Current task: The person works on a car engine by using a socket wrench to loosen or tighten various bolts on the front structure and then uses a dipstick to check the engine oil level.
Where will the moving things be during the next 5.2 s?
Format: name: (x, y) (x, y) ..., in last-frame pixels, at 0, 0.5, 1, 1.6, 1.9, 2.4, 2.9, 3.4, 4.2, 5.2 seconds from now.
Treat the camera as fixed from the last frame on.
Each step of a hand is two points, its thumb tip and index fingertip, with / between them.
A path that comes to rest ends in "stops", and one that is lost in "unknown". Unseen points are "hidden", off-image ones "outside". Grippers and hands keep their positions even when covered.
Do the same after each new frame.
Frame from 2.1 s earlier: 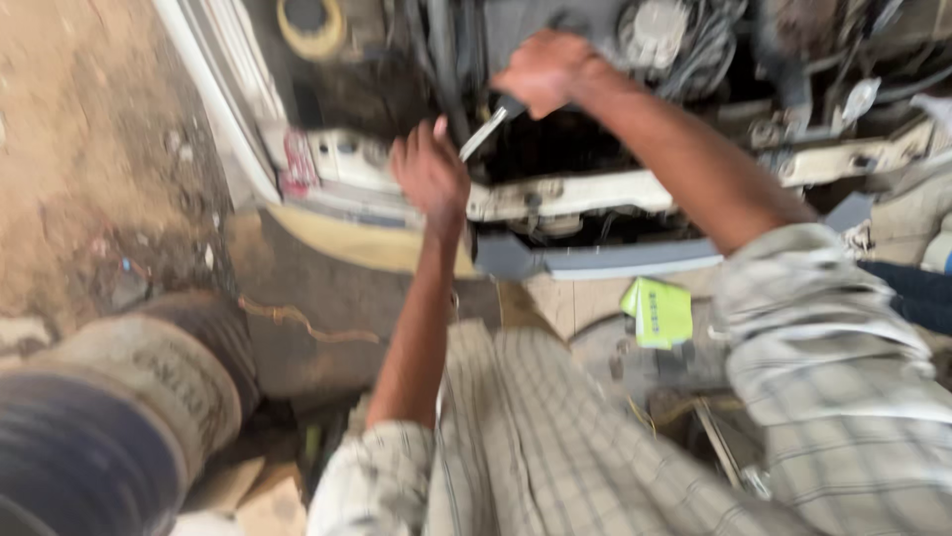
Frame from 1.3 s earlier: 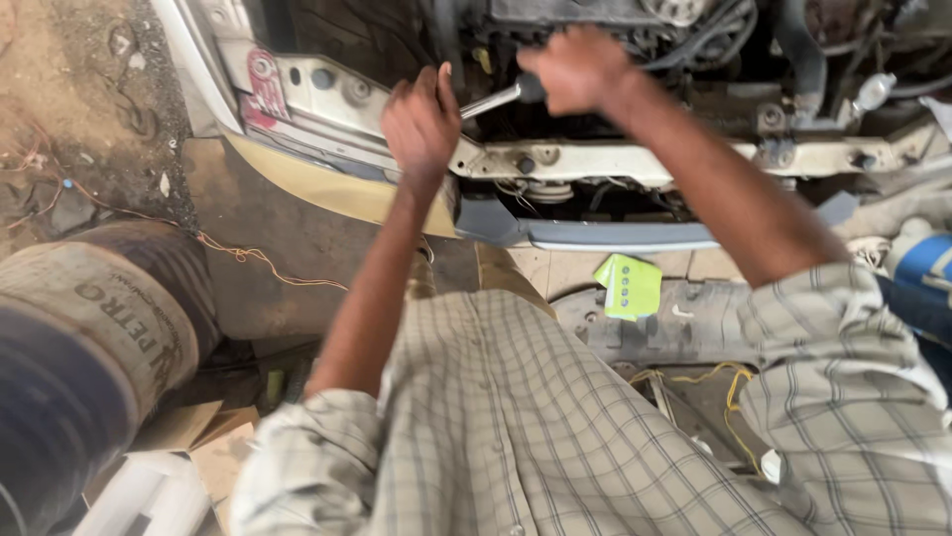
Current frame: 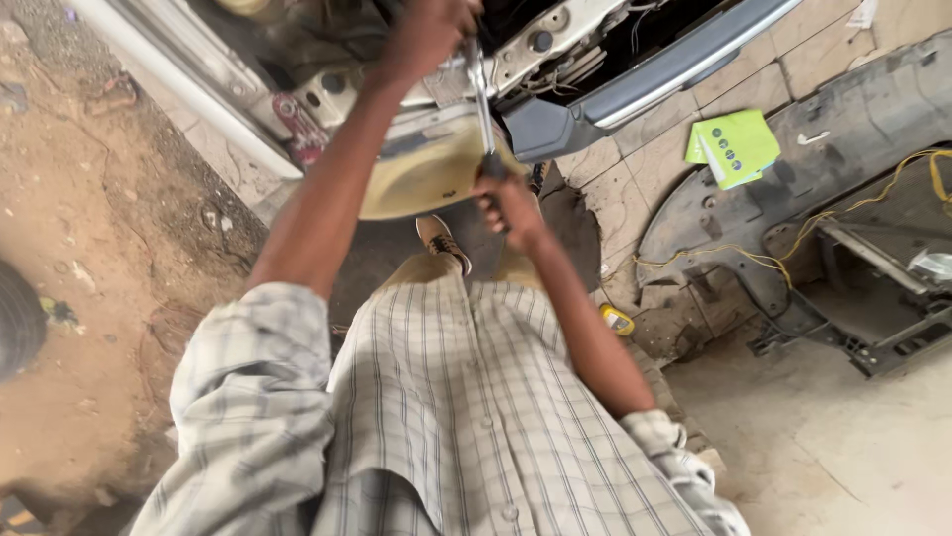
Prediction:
chrome socket wrench with black handle: (486, 134) (473, 149) (454, 173) (406, 175) (376, 154) (326, 120) (342, 120) (353, 114) (446, 44) (591, 47)
left hand: (466, 15)/(467, 7) (414, 104)/(413, 102) (415, 90)/(416, 94) (423, 121)/(397, 67) (402, 120)/(414, 74) (396, 115)/(402, 81) (324, 119)/(309, 127) (333, 93)/(324, 124) (463, 22)/outside (589, 56)/(581, 45)
right hand: (476, 185)/(481, 178) (489, 202)/(496, 179) (442, 226)/(461, 204) (357, 229)/(367, 197) (419, 203)/(416, 180) (416, 113)/(405, 85) (424, 111)/(417, 102) (429, 114)/(420, 105) (434, 126)/(449, 117) (618, 53)/(589, 3)

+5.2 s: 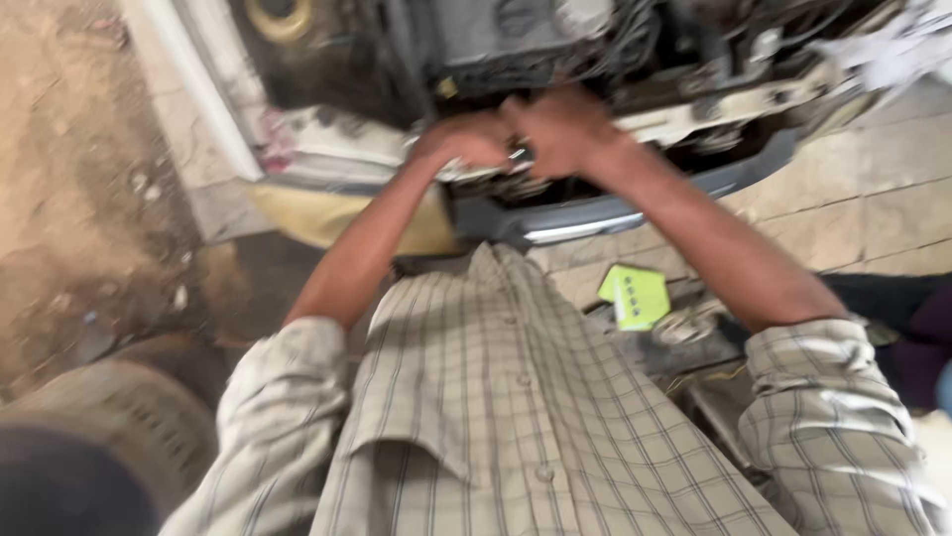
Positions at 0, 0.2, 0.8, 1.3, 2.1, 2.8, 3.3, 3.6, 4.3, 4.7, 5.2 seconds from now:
chrome socket wrench with black handle: (513, 155) (504, 154) (713, 139) (708, 108) (711, 70) (674, 121) (691, 111) (725, 65) (694, 124) (714, 84) (723, 52)
left hand: (512, 162)/(510, 152) (509, 167)/(493, 167) (656, 93)/(653, 92) (668, 65)/(651, 67) (665, 46)/(640, 51) (655, 49)/(622, 55) (666, 56)/(628, 52) (677, 52)/(628, 65) (665, 64)/(656, 45) (662, 51)/(659, 45) (672, 63)/(663, 63)
right hand: (529, 167)/(517, 121) (524, 176)/(522, 130) (724, 158)/(736, 141) (720, 123)/(727, 127) (740, 82)/(731, 70) (692, 149)/(683, 140) (701, 141)/(701, 109) (746, 78)/(734, 62) (710, 153)/(706, 123) (736, 104)/(732, 90) (734, 41)/(715, 27)

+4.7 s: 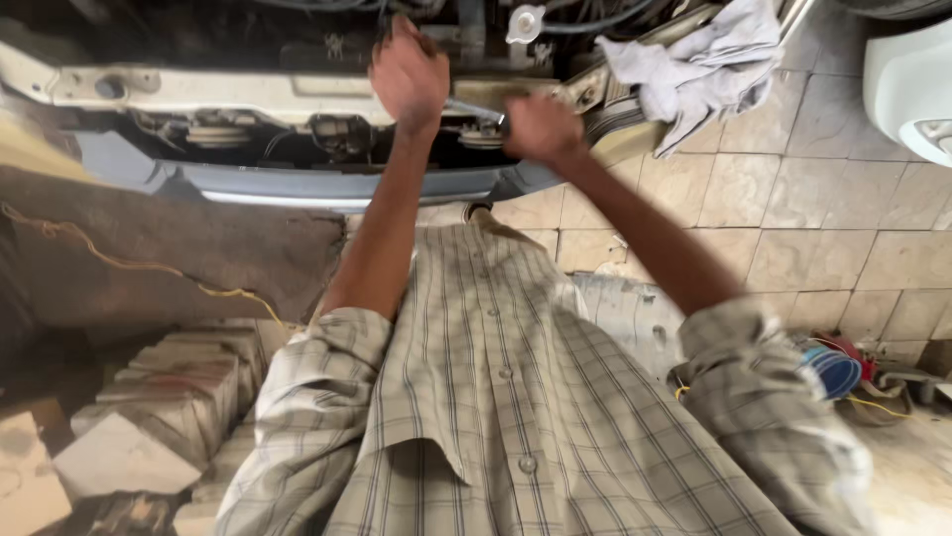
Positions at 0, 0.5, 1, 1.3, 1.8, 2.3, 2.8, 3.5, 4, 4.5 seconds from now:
chrome socket wrench with black handle: (488, 115) (493, 79) (464, 155) (484, 101) (472, 51) (485, 116) (461, 44) (497, 121) (488, 132) (474, 129)
left hand: (421, 50)/(416, 41) (407, 71)/(394, 67) (438, 65)/(431, 44) (407, 38)/(402, 37) (401, 72)/(393, 68) (433, 29)/(431, 28) (410, 62)/(403, 60) (391, 94)/(400, 79) (413, 106)/(417, 95) (427, 51)/(419, 80)
right hand: (515, 146)/(521, 127) (525, 70)/(511, 43) (472, 185)/(483, 149) (523, 121)/(527, 117) (512, 45)/(508, 23) (502, 133)/(502, 82) (485, 34)/(450, 10) (508, 158)/(522, 138) (491, 182)/(502, 182) (479, 176)/(498, 168)

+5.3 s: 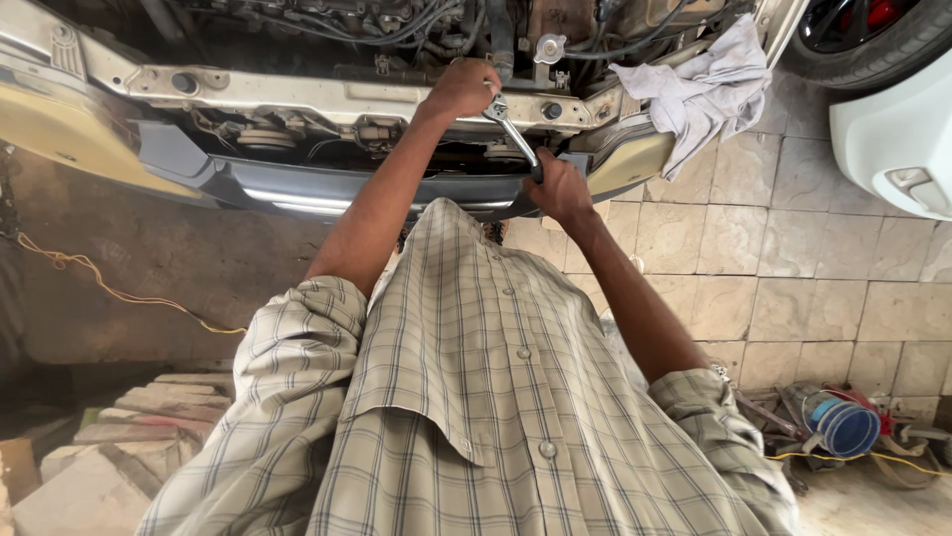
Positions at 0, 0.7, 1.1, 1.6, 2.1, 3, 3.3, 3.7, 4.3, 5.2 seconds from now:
chrome socket wrench with black handle: (522, 146) (459, 179) (494, 154) (544, 119) (498, 181) (503, 163) (521, 113) (529, 102) (528, 102) (522, 140)
left hand: (496, 88)/(492, 95) (489, 112)/(481, 116) (491, 85)/(499, 65) (492, 95)/(487, 96) (510, 107)/(502, 111) (495, 82)/(486, 92) (463, 69)/(461, 79) (467, 68)/(464, 77) (468, 72)/(467, 85) (476, 88)/(475, 86)
right hand: (529, 181)/(541, 157) (442, 214)/(452, 188) (417, 233)/(426, 211) (570, 126)/(574, 115) (491, 228)/(508, 203) (514, 203)/(522, 183) (567, 127)/(559, 115) (567, 112)/(558, 95) (571, 106)/(561, 89) (558, 164)/(549, 132)

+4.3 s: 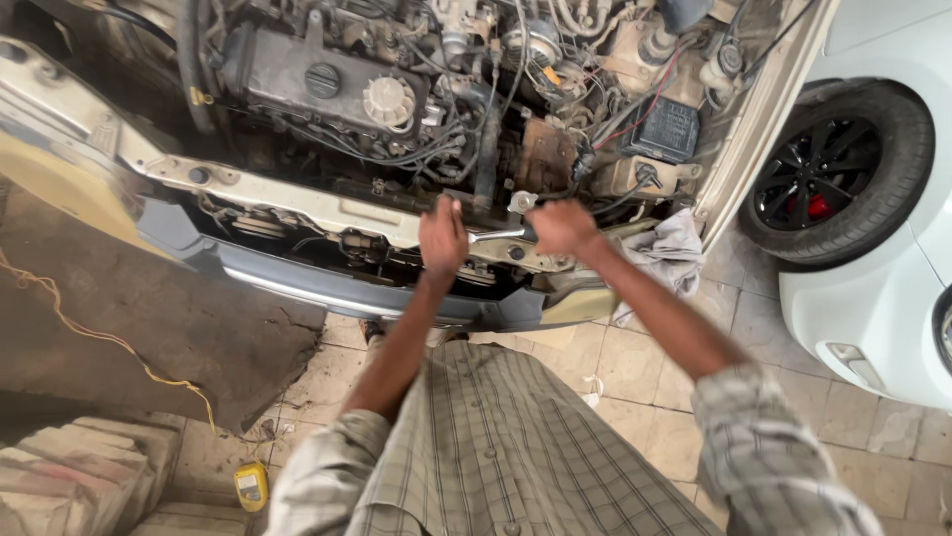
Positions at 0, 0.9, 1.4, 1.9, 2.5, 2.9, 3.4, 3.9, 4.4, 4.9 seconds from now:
chrome socket wrench with black handle: (510, 234) (501, 263) (518, 253) (496, 243) (497, 274) (514, 243) (515, 230) (504, 262) (501, 205) (504, 262)
left hand: (462, 203)/(459, 213) (466, 217)/(466, 215) (476, 220)/(469, 217) (450, 207)/(450, 214) (475, 211)/(469, 205) (480, 214)/(468, 209) (480, 208)/(477, 206) (488, 225)/(477, 220) (485, 217)/(464, 227) (437, 251)/(424, 225)
right hand: (548, 242)/(541, 227) (531, 288)/(527, 260) (547, 272)/(545, 253) (528, 253)/(525, 237) (518, 305)/(521, 280) (546, 259)/(534, 238) (554, 237)/(547, 219) (532, 285)/(529, 263) (534, 208)/(515, 179) (524, 295)/(527, 279)

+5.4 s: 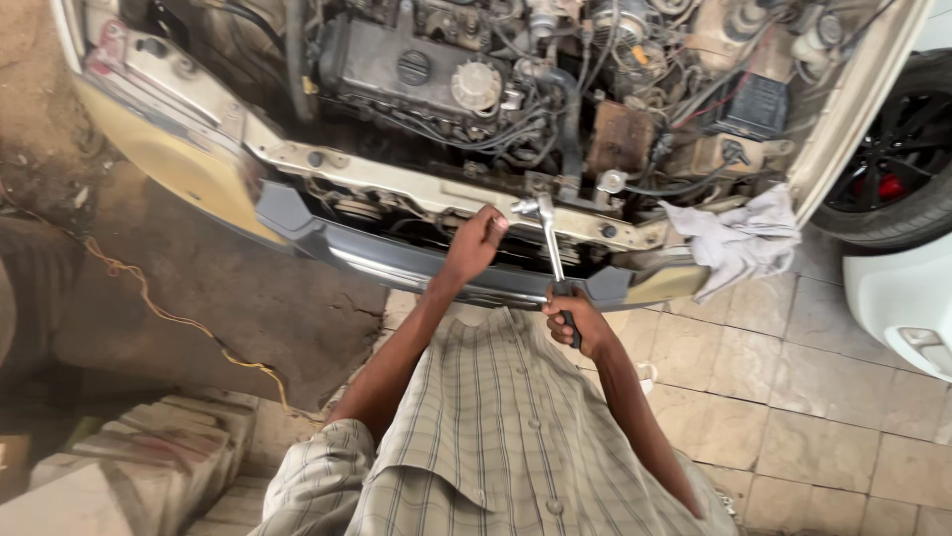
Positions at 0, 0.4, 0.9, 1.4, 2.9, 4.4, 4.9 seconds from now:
chrome socket wrench with black handle: (555, 264) (531, 284) (568, 280) (552, 253) (459, 213) (547, 266) (612, 285)
left hand: (508, 222)/(501, 222) (497, 221)/(490, 241) (531, 216)/(520, 242) (502, 196)/(504, 222) (345, 170)/(327, 123) (329, 148)/(322, 133) (323, 133)/(305, 116)
right hand: (545, 306)/(553, 300) (519, 321)/(526, 321) (558, 320)/(567, 319) (547, 295)/(555, 292) (433, 243)/(442, 242) (520, 288)/(528, 288) (581, 308)/(590, 314)

